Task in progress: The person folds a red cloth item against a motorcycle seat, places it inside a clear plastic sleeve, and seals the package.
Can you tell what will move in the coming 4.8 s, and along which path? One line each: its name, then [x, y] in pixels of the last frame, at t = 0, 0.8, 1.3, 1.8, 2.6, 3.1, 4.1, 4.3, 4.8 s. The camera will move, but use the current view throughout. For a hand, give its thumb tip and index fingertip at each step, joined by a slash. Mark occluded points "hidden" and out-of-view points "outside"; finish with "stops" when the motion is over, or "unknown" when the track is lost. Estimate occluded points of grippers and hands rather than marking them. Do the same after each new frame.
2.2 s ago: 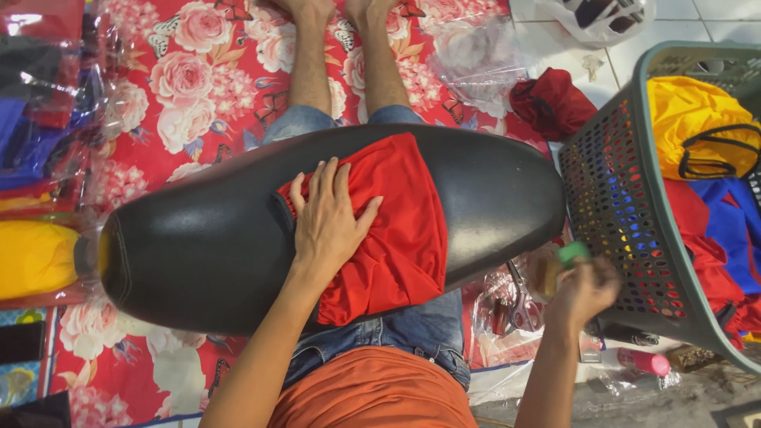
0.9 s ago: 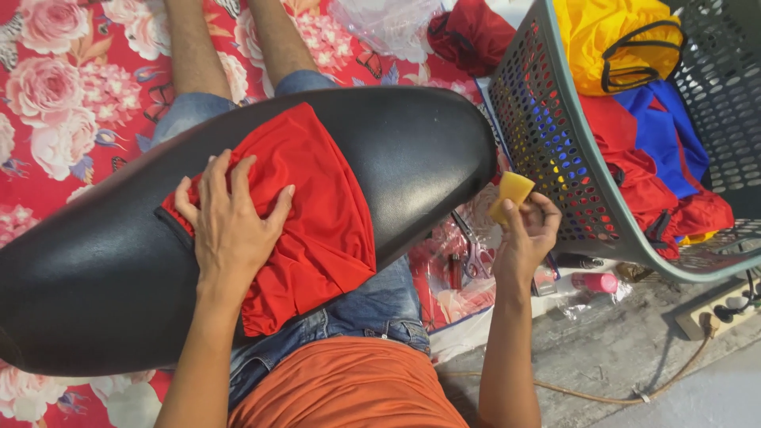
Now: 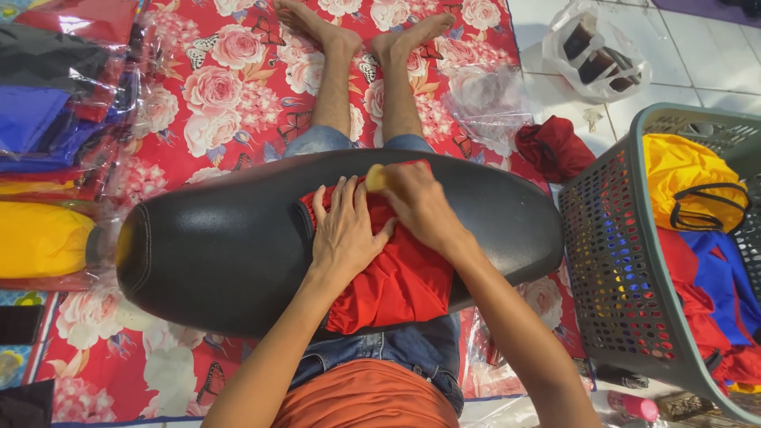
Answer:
red cloth cover with black elastic trim: [390, 264] [390, 264] [390, 264] [390, 264] [387, 247] stops
small yellow sponge block: [378, 178] [393, 179] [574, 257] [510, 306] [540, 301] [562, 297] [474, 144] [527, 179] [507, 307]
left hand: [391, 221]/[364, 186] [393, 222]/[359, 187] [391, 216]/[357, 180] [349, 198]/[354, 193] [331, 206]/[324, 186] [311, 189]/[309, 193] [305, 191]/[305, 187] [304, 190]/[303, 186] [304, 255]/[320, 251]
right hand: [386, 193]/[384, 174] [408, 188]/[398, 179] [565, 252]/[585, 257] [513, 308]/[514, 303] [522, 306]/[528, 322] [554, 294]/[556, 299] [476, 152]/[476, 144] [530, 188]/[541, 178] [500, 307]/[510, 314]

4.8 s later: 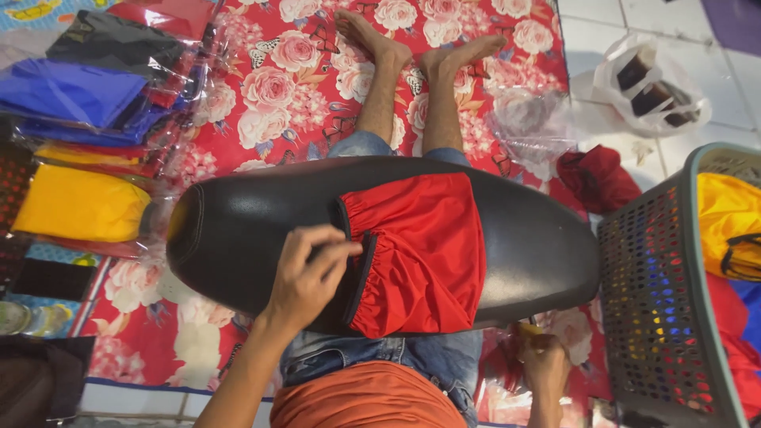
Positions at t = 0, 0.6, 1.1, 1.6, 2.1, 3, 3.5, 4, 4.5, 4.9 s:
red cloth cover with black elastic trim: [416, 253] [416, 253] [414, 252] [409, 249] [411, 235] [413, 238] [406, 239] [410, 238] [409, 245] [411, 250]
left hand: [340, 249]/[357, 247] [332, 310]/[387, 296] [348, 335]/[382, 288] [362, 282]/[359, 274] [365, 199]/[358, 199] [381, 224]/[353, 214] [365, 210]/[337, 216] [371, 223]/[347, 218] [366, 229]/[339, 246] [357, 242]/[334, 256]
right hand: [523, 332]/[533, 342] [418, 355]/[427, 297] [421, 341]/[415, 303] [439, 320]/[436, 302] [454, 199]/[451, 221] [442, 199]/[449, 198] [453, 202]/[454, 196] [457, 197]/[463, 192] [454, 198]/[460, 198] [445, 198]/[454, 194]

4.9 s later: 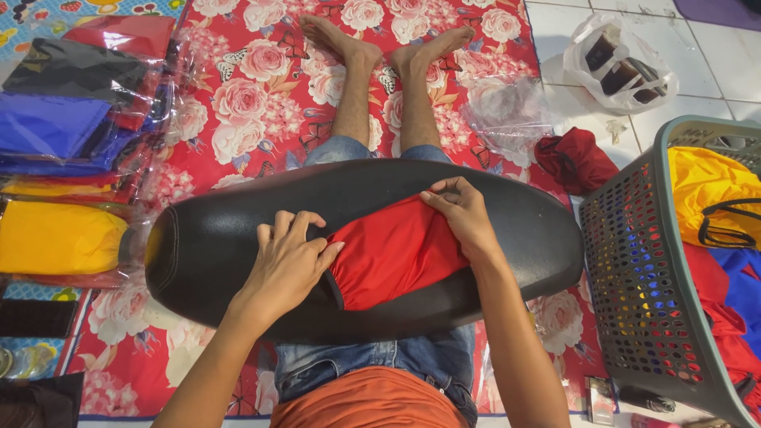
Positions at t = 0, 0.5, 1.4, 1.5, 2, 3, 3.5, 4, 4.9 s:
left hand: [340, 250]/[318, 267] [364, 253]/[336, 252] [348, 256]/[321, 258] [348, 255]/[321, 258] [348, 253]/[321, 260] [349, 254]/[322, 261] [349, 253]/[323, 260] [342, 258]/[321, 260] [396, 265]/[362, 220]
right hand: [424, 196]/[433, 191] [425, 204]/[435, 192] [426, 198]/[427, 196] [428, 199]/[427, 196] [438, 205]/[448, 201] [425, 195]/[425, 190] [435, 193]/[436, 181] [346, 280]/[331, 243] [392, 264]/[389, 217]

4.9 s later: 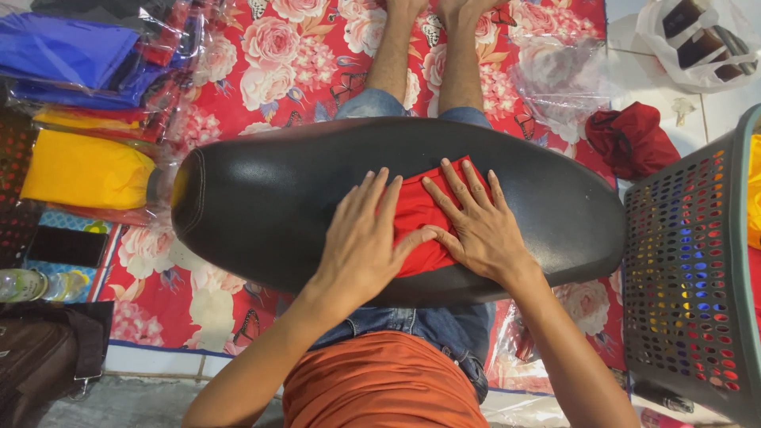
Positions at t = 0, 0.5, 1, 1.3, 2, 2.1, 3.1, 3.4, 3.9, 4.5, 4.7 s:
red cloth cover with black elastic trim: [419, 221] [420, 223] [424, 223] [436, 216] [428, 223] [426, 226] [421, 223] [358, 164] [410, 186] [409, 195] [410, 194]
left hand: [430, 233]/[398, 182] [430, 256]/[377, 196] [424, 259]/[376, 199] [412, 264]/[377, 200] [421, 254]/[376, 198] [403, 246]/[371, 202] [358, 242]/[342, 220] [327, 153]/[303, 122] [456, 254]/[465, 253] [422, 276]/[423, 266] [405, 273]/[408, 265]
right hand: [423, 231]/[424, 181] [429, 222]/[432, 177] [416, 218]/[415, 178] [372, 256]/[377, 196] [439, 189]/[445, 149] [439, 189]/[446, 149] [513, 153]/[511, 134] [535, 149]/[530, 138] [532, 150]/[526, 146] [430, 265]/[431, 224] [413, 277]/[414, 231]

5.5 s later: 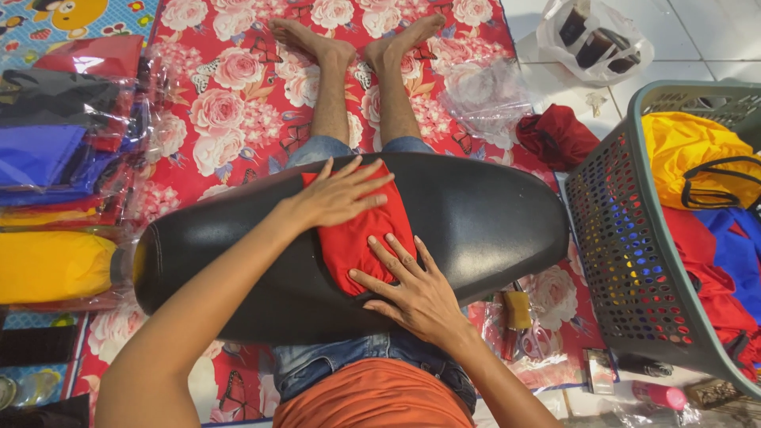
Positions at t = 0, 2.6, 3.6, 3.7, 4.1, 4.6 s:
red cloth cover with black elastic trim: [360, 229] [363, 212] stops
left hand: [386, 198]/[390, 178] [288, 152]/[282, 151] [288, 149]/[283, 146] [288, 149]/[283, 146] [295, 149]/[290, 146] [277, 154]/[261, 148]

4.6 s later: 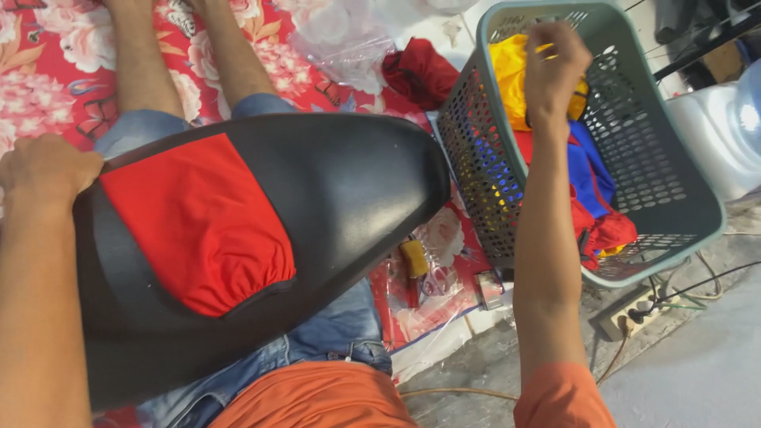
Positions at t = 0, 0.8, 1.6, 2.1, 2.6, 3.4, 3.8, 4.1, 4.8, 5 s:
clear plastic sleeve: hidden hidden [341, 30] outside [229, 103] [173, 245] [140, 268] [98, 288] [81, 282] [85, 283]
left hand: [86, 161]/[56, 154] [118, 165]/[118, 183] [120, 154]/[116, 169] [135, 137]/[115, 144] [48, 60]/[128, 18] [107, 300]/[122, 293] [36, 347]/[54, 294] [46, 322]/[71, 317] [94, 362]/[93, 337] [66, 355]/[64, 336]
right hand: [537, 36]/[529, 36] [345, 78]/[350, 55] [347, 46]/[346, 44] outside outside [172, 72]/[136, 72] [145, 91]/[109, 90] [19, 143]/outside outside [15, 104]/[10, 124]

